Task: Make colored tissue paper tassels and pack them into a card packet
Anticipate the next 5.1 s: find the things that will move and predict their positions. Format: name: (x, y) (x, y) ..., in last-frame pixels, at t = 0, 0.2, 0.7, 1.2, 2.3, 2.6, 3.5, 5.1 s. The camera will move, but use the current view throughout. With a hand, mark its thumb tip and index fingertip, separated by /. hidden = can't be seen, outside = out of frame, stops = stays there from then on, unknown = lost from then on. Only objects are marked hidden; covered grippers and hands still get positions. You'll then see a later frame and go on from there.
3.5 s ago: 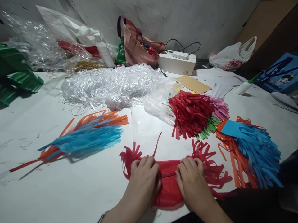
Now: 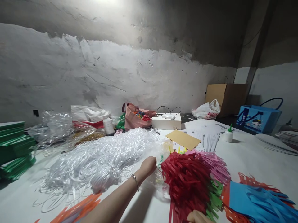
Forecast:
left hand: (158, 166)/(157, 161) (157, 165)/(156, 161) (162, 158)/(161, 155) outside unknown

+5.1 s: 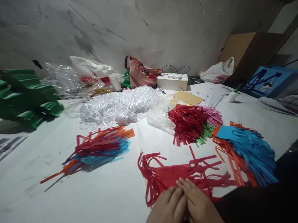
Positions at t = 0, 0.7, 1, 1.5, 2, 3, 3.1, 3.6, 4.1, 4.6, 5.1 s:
red fringed tissue sheet: (174, 178) (171, 177) (168, 178) (173, 177) (170, 178) (173, 182) (173, 181) (175, 180) (171, 184) (175, 185) (175, 184)
left hand: (185, 207)/(191, 199) (159, 176)/(158, 188) (151, 170)/(149, 179) (166, 179)/(170, 170) (153, 173)/(155, 164) (163, 184)/(168, 186) (160, 181)/(165, 186) (160, 171)/(160, 179) (167, 183)/(170, 186) (160, 186)/(164, 191) (158, 181)/(164, 184)
right hand: (189, 199)/(177, 189) (183, 172)/(183, 181) (180, 165)/(182, 175) (181, 167)/(183, 176) (181, 167)/(183, 176) (187, 183)/(181, 184) (188, 178)/(184, 182) (189, 172)/(184, 170) (175, 183)/(172, 185) (193, 180)/(189, 185) (188, 174)/(183, 177)

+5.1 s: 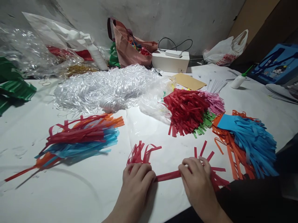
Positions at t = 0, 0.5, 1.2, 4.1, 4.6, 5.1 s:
red fringed tissue sheet: (168, 177) (159, 178) (166, 176) hidden hidden (167, 181)
left hand: (148, 176)/(155, 178) (152, 178)/(159, 181) (152, 174)/(156, 179) (161, 93)/(160, 92) (178, 151)/(175, 145) (164, 186)/(161, 181)
right hand: (182, 169)/(177, 172) (162, 177)/(163, 181) (182, 171)/(179, 176) unknown

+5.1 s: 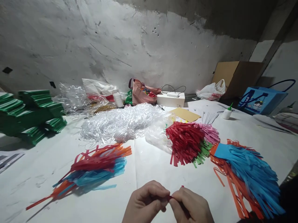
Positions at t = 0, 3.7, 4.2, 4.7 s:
stack of red fringed tissue: (185, 141) (228, 159) (249, 160) (239, 151)
stack of pink fringed tissue: (210, 133) (210, 133) (210, 133) (205, 128)

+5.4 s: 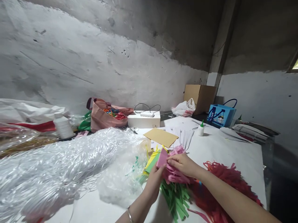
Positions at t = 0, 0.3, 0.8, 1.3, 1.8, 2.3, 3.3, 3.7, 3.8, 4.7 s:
stack of pink fringed tissue: (174, 167) (176, 164) (174, 163) (172, 163) (172, 162) (172, 163) (171, 163) (174, 173) (175, 176) (177, 180)
pink fringed tissue sheet: hidden hidden hidden hidden hidden hidden hidden (167, 159) (169, 160) (172, 167)
left hand: (168, 162)/(168, 160) (162, 161)/(166, 164) (160, 161)/(163, 166) (166, 169)/(165, 160) (167, 169)/(165, 160) (167, 169)/(166, 167) (168, 169)/(167, 171) (166, 171)/(165, 168) (165, 173)/(166, 172) (168, 176)/(172, 176)
right hand: (168, 162)/(165, 165) (169, 173)/(166, 171) (168, 179)/(169, 178) (173, 170)/(171, 174) (171, 169)/(173, 173) (172, 165)/(170, 168) (171, 170)/(172, 174) (171, 164)/(175, 171) (172, 159)/(175, 166) (170, 157)/(172, 162)

